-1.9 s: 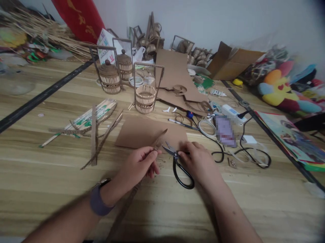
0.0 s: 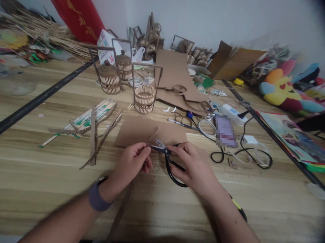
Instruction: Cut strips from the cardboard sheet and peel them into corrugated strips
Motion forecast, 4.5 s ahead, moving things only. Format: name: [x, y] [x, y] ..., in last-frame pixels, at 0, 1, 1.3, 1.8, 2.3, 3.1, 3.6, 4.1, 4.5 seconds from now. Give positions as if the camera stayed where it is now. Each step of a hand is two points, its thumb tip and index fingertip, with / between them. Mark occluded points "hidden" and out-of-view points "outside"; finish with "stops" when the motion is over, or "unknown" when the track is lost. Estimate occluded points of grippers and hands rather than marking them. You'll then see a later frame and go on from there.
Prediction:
black-handled scissors: [171, 156] [176, 151] [177, 148] stops
narrow corrugated cardboard strip: [130, 188] [131, 192] [128, 203] [146, 179] [144, 184] [133, 201] [137, 201] [144, 198] [142, 199]
left hand: [153, 147]/[153, 156] [155, 150]/[156, 156] [159, 159]/[160, 168] [162, 166]/[162, 169] [164, 166]/[164, 174] [160, 158]/[163, 167] [162, 165]/[163, 171] [168, 163]/[167, 171] [164, 166]/[165, 173]
right hand: [172, 162]/[166, 147] [177, 153]/[174, 145] [167, 162]/[162, 159] [167, 162]/[164, 162] [168, 161]/[167, 166] [173, 154]/[173, 160] [167, 162]/[169, 164] [166, 160]/[167, 167] [163, 163]/[167, 172]

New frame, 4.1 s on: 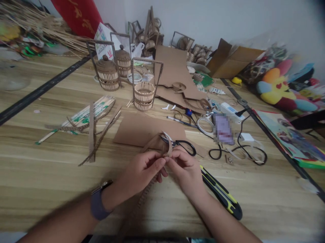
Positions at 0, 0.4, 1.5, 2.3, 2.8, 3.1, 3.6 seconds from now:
narrow corrugated cardboard strip: [144, 194] [142, 195] [139, 195] [136, 196] [134, 194] [138, 190] [148, 179]
left hand: [167, 159]/[166, 168] [163, 162]/[164, 170] [161, 158]/[164, 163] [161, 157]/[163, 161] [162, 156]/[162, 164] [162, 153]/[159, 162] [168, 164]/[166, 174]
right hand: [166, 157]/[167, 164] [163, 160]/[167, 168] [162, 159]/[161, 164] [165, 157]/[163, 158] [171, 149]/[171, 154] [179, 145]/[185, 150] [184, 140]/[186, 149]

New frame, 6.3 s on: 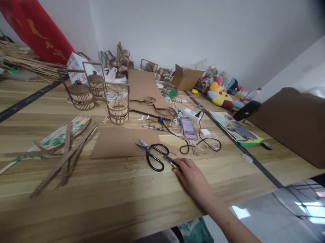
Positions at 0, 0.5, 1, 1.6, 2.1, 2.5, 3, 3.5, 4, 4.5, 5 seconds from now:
black-handled scissors: [152, 153] [151, 153] [158, 155] [162, 174] [162, 174] [162, 174] [162, 174] [162, 174] [162, 174] [162, 174] [156, 184]
black and yellow utility knife: [176, 166] [206, 161] stops
rectangular cardboard sheet: [125, 141] [125, 141] [125, 141] [134, 142] [126, 148] [126, 148] [128, 144] [137, 143] stops
wide straight cardboard strip: hidden hidden [155, 139] [152, 134] [146, 133] [151, 131] [180, 113] [137, 141] [138, 147] [138, 149] [139, 151]
right hand: [175, 168]/[173, 161] [160, 157]/[161, 150] [164, 162]/[161, 158] [167, 150]/[165, 145] [170, 142]/[169, 142] [179, 136]/[178, 136] [176, 134]/[174, 134] [167, 142]/[159, 141] [162, 156]/[159, 142] [162, 158]/[161, 151] [165, 183]/[160, 180]

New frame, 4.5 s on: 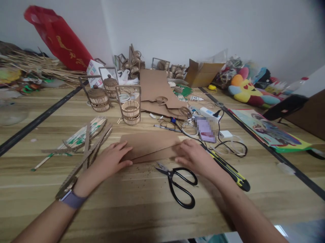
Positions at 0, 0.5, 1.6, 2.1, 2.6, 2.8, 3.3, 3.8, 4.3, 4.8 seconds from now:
black-handled scissors: [176, 180] [170, 188] stops
left hand: [130, 161]/[131, 148] [131, 156]/[136, 149] [118, 161]/[128, 154] [117, 160]/[127, 154] [121, 164]/[127, 154] [121, 164]/[127, 153] [132, 170]/[143, 164] [163, 177]/[182, 170] [138, 159]/[144, 153] [134, 155]/[140, 151]
right hand: [176, 161]/[175, 153] [180, 188]/[174, 185] [181, 150]/[175, 145] [183, 150]/[175, 145] [182, 153]/[175, 145] [182, 154]/[175, 145] [181, 153]/[176, 145] [182, 153]/[176, 145] [180, 153]/[175, 144] [181, 149]/[175, 144]

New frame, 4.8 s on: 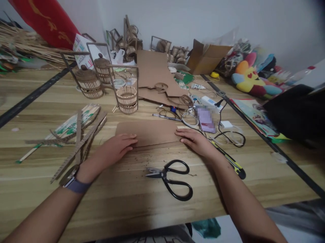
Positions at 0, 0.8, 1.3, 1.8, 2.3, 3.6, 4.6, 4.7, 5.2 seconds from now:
wide straight cardboard strip: [145, 140] [145, 140] [146, 141] [146, 141] [146, 141] [148, 140] [147, 141] [147, 140] [152, 141]
left hand: [132, 145]/[138, 141] [130, 146]/[136, 144] [123, 148]/[127, 146] [122, 148]/[126, 147] [122, 147]/[127, 146] [121, 143]/[127, 145] [133, 140]/[144, 142] [137, 138]/[151, 141] [151, 136]/[166, 140]

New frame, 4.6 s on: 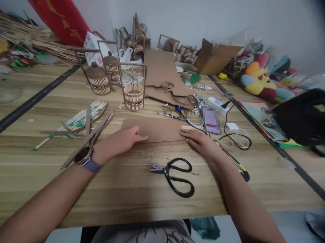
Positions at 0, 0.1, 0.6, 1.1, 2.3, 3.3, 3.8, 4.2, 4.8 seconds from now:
wide straight cardboard strip: [151, 138] [151, 137] [156, 139] [156, 138] [153, 140] [158, 139] [149, 139] [147, 140] [147, 139]
pen: [169, 115] [169, 115] [169, 115] [171, 115] [179, 138] [215, 134] [193, 138] [193, 137] [184, 145]
left hand: [138, 137]/[148, 139] [141, 134]/[155, 138] [155, 134]/[170, 138] [155, 134]/[170, 137] [157, 136]/[167, 140] [158, 135]/[170, 138] [140, 138]/[155, 139] [134, 141]/[152, 139] [131, 142]/[152, 139]
right hand: [186, 139]/[178, 133] [187, 139]/[178, 133] [187, 133]/[180, 130] [179, 121]/[179, 121] [169, 141]/[172, 141] [204, 134]/[207, 137] [183, 135]/[180, 133] [183, 133]/[180, 132] [175, 139]/[172, 136]

